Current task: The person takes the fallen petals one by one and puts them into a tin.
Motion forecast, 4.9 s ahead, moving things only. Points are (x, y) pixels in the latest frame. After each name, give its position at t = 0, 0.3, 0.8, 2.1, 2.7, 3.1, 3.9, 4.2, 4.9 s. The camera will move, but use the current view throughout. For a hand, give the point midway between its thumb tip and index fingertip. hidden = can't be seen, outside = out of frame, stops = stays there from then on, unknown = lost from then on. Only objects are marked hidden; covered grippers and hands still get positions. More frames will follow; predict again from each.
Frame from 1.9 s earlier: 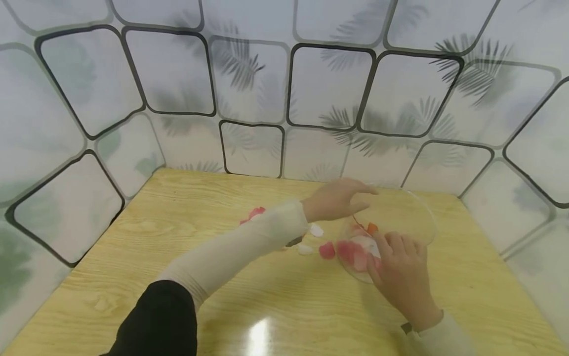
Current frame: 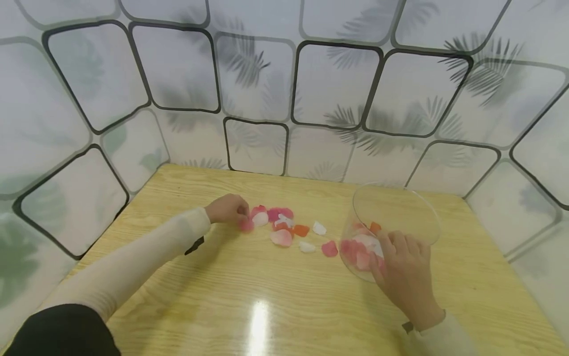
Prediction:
pink petal: (246, 225) (260, 208) (351, 194) hidden hidden hidden hidden hidden hidden
white petal: (308, 247) (308, 247) (308, 247) (308, 247) (308, 247) (311, 247) (310, 224) (330, 190) hidden
left hand: (248, 219) (263, 204) (348, 189) (357, 195) (311, 243) (310, 245) (313, 225) (330, 193) (400, 206)

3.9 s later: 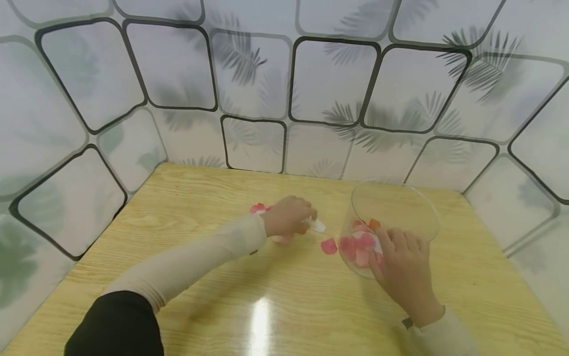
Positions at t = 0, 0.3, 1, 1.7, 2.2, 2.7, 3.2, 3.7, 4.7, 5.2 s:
white petal: (309, 222) (328, 188) hidden hidden hidden hidden hidden hidden hidden hidden
pinkish white petal: (259, 217) (259, 217) (259, 217) (259, 217) (259, 217) (259, 217) (262, 217) (261, 215) (360, 188) hidden
left hand: (312, 223) (328, 190) (399, 203) (365, 194) (282, 230) (257, 214) (264, 217) (262, 217) (363, 191) (398, 210)

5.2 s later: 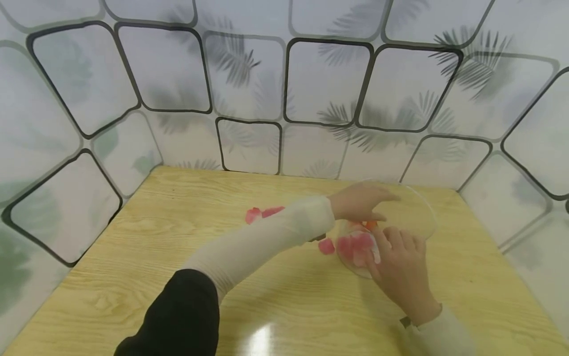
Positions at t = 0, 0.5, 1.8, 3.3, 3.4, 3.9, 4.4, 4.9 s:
deep pink petal: (326, 246) (326, 246) (329, 246) (373, 218) hidden hidden hidden hidden
left hand: (393, 208) (354, 194) (329, 249) (379, 197) (378, 195) (321, 212) (277, 241) (286, 239)

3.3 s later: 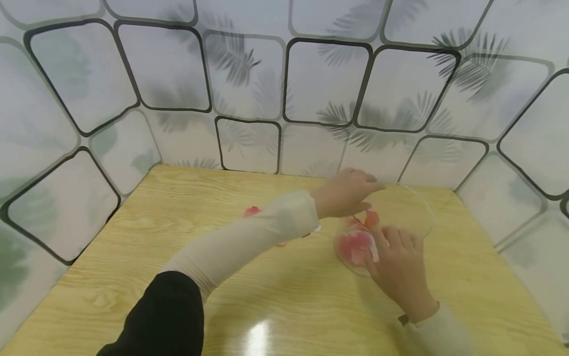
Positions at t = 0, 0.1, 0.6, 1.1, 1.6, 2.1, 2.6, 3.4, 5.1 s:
light pink petal: (278, 238) (278, 238) (278, 238) (278, 238) (284, 237) (281, 229) (292, 206) (381, 197) hidden
left hand: (378, 196) (377, 194) (319, 210) (276, 240) (284, 238) (274, 229) (285, 208) (373, 197) (282, 230)

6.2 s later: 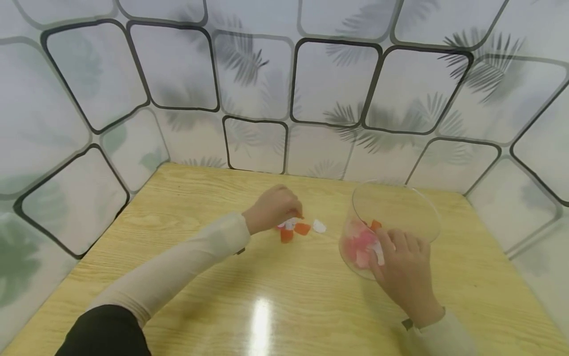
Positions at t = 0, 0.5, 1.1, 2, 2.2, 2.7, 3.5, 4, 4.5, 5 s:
orange-red petal: (318, 217) (367, 200) (392, 209) hidden hidden hidden hidden hidden hidden hidden
orange petal: (286, 235) (286, 235) (286, 235) (286, 235) (287, 236) (288, 237) (313, 214) (397, 204) (396, 223) hidden

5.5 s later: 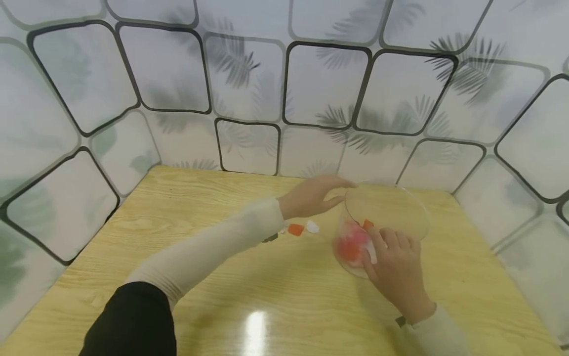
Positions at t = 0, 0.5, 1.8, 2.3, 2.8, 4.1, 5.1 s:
pink and red petal: hidden hidden (250, 216) (250, 216) (248, 214) (366, 205) hidden
left hand: (350, 193) (276, 215) (250, 222) (251, 219) (249, 212) (373, 199) (277, 219)

